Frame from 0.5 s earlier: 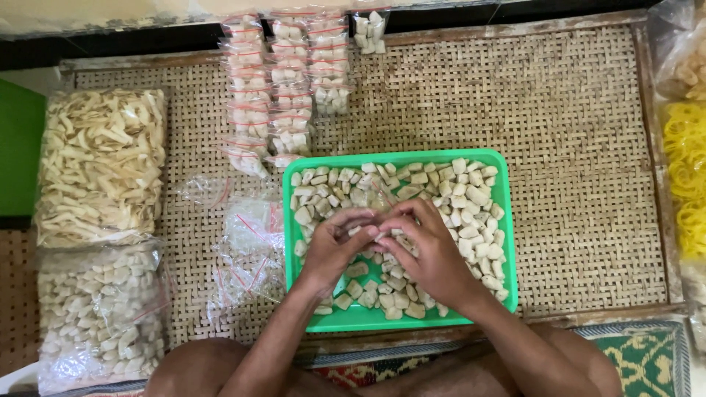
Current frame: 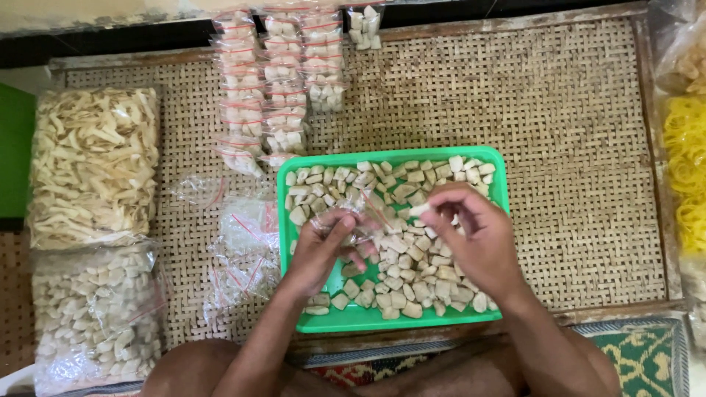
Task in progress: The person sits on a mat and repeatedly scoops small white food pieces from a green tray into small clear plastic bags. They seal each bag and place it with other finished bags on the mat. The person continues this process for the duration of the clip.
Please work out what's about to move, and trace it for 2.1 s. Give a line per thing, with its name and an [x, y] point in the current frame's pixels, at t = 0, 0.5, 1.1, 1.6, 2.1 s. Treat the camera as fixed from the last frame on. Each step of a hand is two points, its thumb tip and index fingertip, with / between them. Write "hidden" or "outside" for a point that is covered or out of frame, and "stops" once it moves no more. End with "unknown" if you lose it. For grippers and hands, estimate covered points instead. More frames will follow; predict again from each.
small clear plastic zip bag: [360, 214] [355, 232] [354, 239] [362, 232] [359, 250]
small white food piece: [420, 210] [397, 225] [378, 232] [367, 227] hidden
left hand: [351, 218]/[364, 221] [364, 234]/[363, 227] [376, 245]/[373, 224] [371, 235]/[376, 225] [362, 234]/[372, 226]
right hand: [422, 217]/[426, 207] [410, 233]/[410, 223] [388, 236]/[387, 229] [380, 238]/[375, 227] [377, 246]/[361, 242]

